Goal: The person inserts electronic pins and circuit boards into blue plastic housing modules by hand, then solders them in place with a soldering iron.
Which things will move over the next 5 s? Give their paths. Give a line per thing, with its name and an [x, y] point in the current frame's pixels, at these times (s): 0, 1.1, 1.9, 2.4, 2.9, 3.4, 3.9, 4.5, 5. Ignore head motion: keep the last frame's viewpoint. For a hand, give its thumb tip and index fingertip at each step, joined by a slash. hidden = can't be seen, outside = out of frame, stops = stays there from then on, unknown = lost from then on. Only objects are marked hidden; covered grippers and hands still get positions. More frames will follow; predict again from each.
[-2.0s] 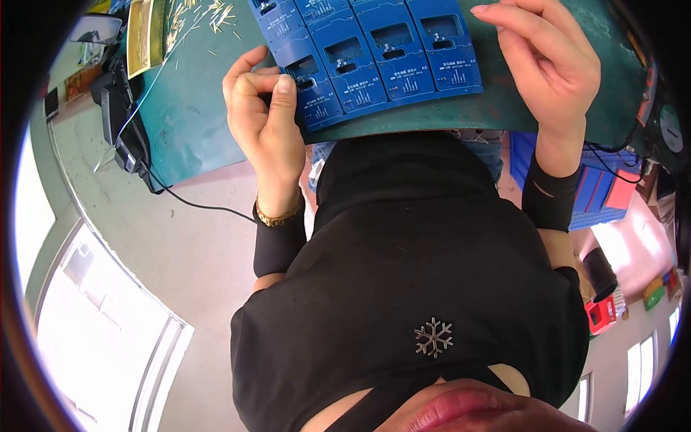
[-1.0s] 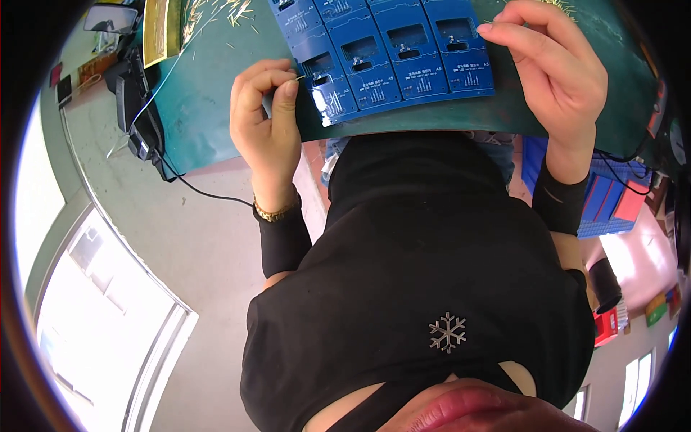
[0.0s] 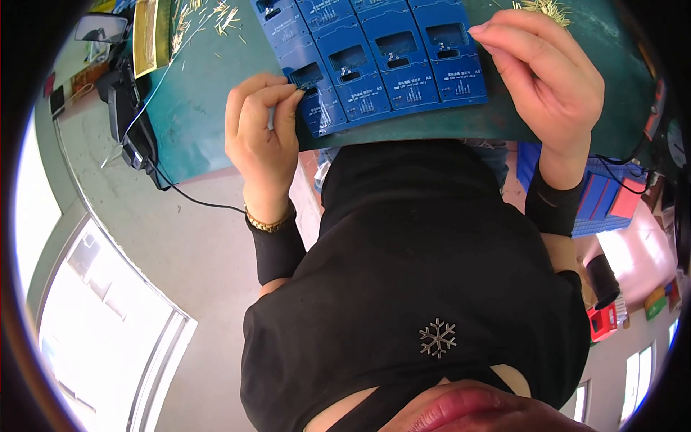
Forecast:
small brass pin: hidden hidden hidden hidden hidden [206, 40] [268, 73] [309, 83] [311, 87]
small brass pin: hidden hidden hidden hidden [477, 51] [461, 49] [437, 47] [448, 47] hidden
left hand: [293, 90]/[287, 90] [272, 123]/[301, 85] [269, 112]/[294, 79] [274, 98]/[287, 73] [231, 46]/[225, 48] [200, 45]/[200, 38] [253, 69]/[255, 63] [304, 81]/[296, 81] [300, 83]/[295, 84]
right hand: [492, 39]/[483, 27] [489, 37]/[478, 22] [491, 30]/[481, 19] [506, 23]/[496, 5] [480, 58]/[483, 29] [474, 57]/[491, 44] [466, 49]/outside [457, 59]/[455, 40] [495, 42]/[494, 28]

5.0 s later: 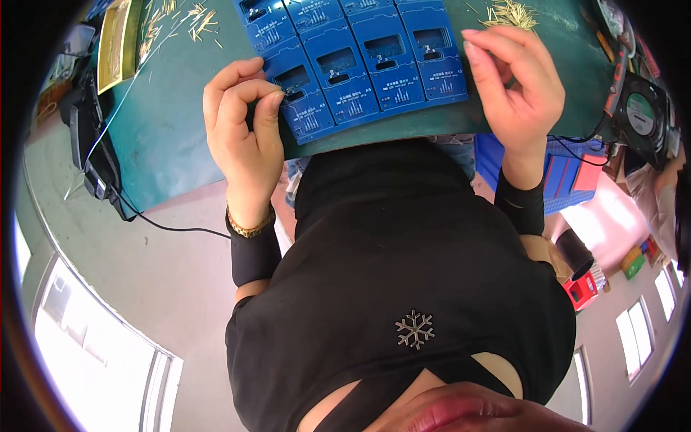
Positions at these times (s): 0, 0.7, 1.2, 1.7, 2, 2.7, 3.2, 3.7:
small brass pin: hidden hidden hidden hidden [212, 20] [216, 24] [288, 83] [294, 82]
small brass pin: hidden hidden hidden [444, 37] [428, 42] [423, 43] hidden hidden
left hand: [276, 89]/[272, 90] [306, 126]/[283, 92] [239, 61]/[227, 50] [221, 34]/[211, 34] [203, 28]/[200, 22] [207, 33]/[204, 26] [276, 80]/[273, 77] [279, 82]/[279, 81]
right hand: [471, 43]/[472, 31] [479, 15]/[486, 8] [493, 12]/[492, 6] [451, 38]/[453, 36] [440, 39]/[444, 40] [433, 43]/[438, 42] [462, 59]/[430, 45] [475, 58]/[455, 44]

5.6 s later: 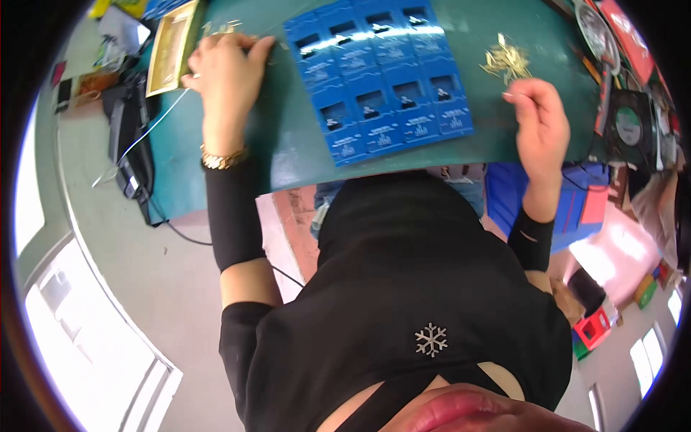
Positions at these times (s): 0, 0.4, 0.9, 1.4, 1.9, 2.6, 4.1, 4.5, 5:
small brass pin: hidden [431, 90] [395, 95] [397, 95] [390, 101] hidden hidden hidden hidden
left hand: [264, 43]/[244, 44] [251, 48]/[243, 47] [243, 41]/[244, 30] [251, 39]/[239, 16] [249, 42]/[249, 31] [289, 79]/[286, 70] [347, 111]/[339, 66] [341, 110]/[321, 53] [340, 109]/[312, 46]
right hand: [517, 92]/[515, 91] [442, 86]/[448, 84] [407, 90]/[414, 87] [414, 92]/[420, 88] [414, 92]/[415, 92] [461, 77]/[453, 67] [534, 22]/[529, 18] unknown

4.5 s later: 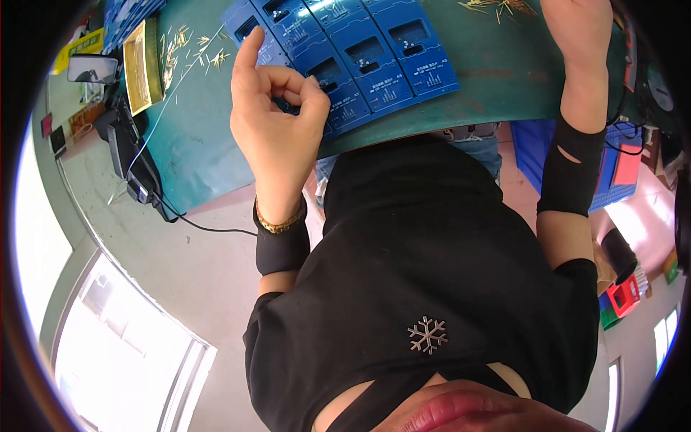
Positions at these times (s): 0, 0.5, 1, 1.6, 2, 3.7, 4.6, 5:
left hand: [307, 86]/[265, 34] [305, 85]/[256, 29] [318, 81]/[252, 20] [339, 105]/[325, 80] [355, 115]/[336, 74] unknown

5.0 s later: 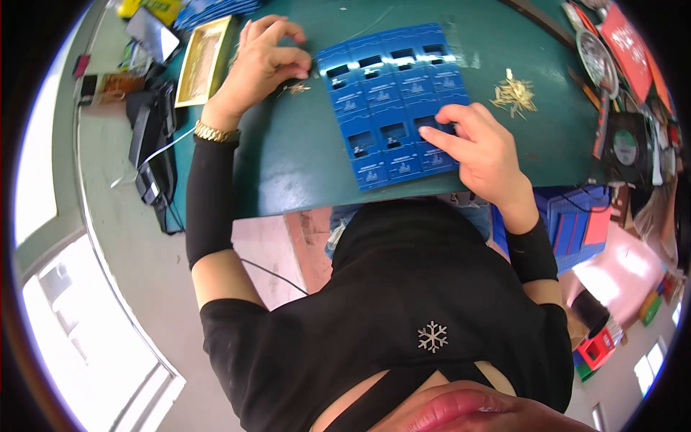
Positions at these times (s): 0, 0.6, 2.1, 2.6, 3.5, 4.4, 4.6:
left hand: [300, 70]/[303, 63] [274, 83]/[272, 80] [280, 96]/[282, 92] [285, 100]/[290, 94] [296, 100]/[297, 93] stops
right hand: [456, 139]/[428, 127] [480, 113]/[466, 96] [519, 47]/[523, 46] [514, 43]/[512, 40] [542, 54]/[540, 54] [437, 134]/[440, 132] [437, 132]/[441, 130]

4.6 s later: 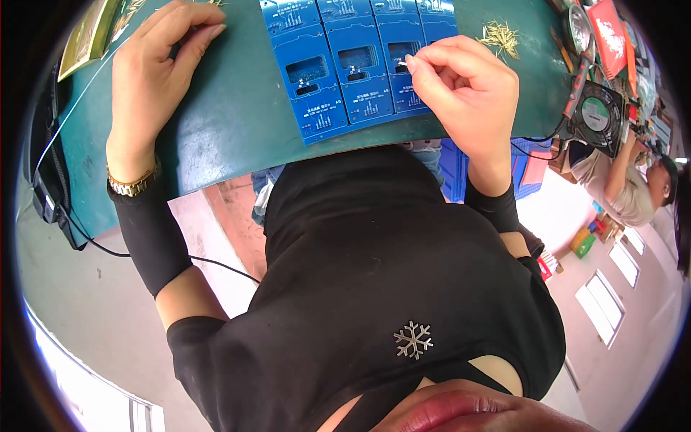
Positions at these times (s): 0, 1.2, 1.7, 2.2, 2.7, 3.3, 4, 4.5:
left hand: [206, 29]/[209, 17] [197, 32]/[203, 18] [199, 28]/[202, 15] [194, 26]/[197, 12] [188, 21]/[192, 8] [197, 18]/[197, 11] [208, 20]/[212, 9] [208, 23]/[213, 10]
right hand: [410, 63]/[416, 62] [404, 62]/[410, 59] [399, 69]/[409, 62] [397, 74]/[404, 62] [420, 74]/[400, 52] outside [422, 35]/[395, 22] [386, 66]/[365, 63]

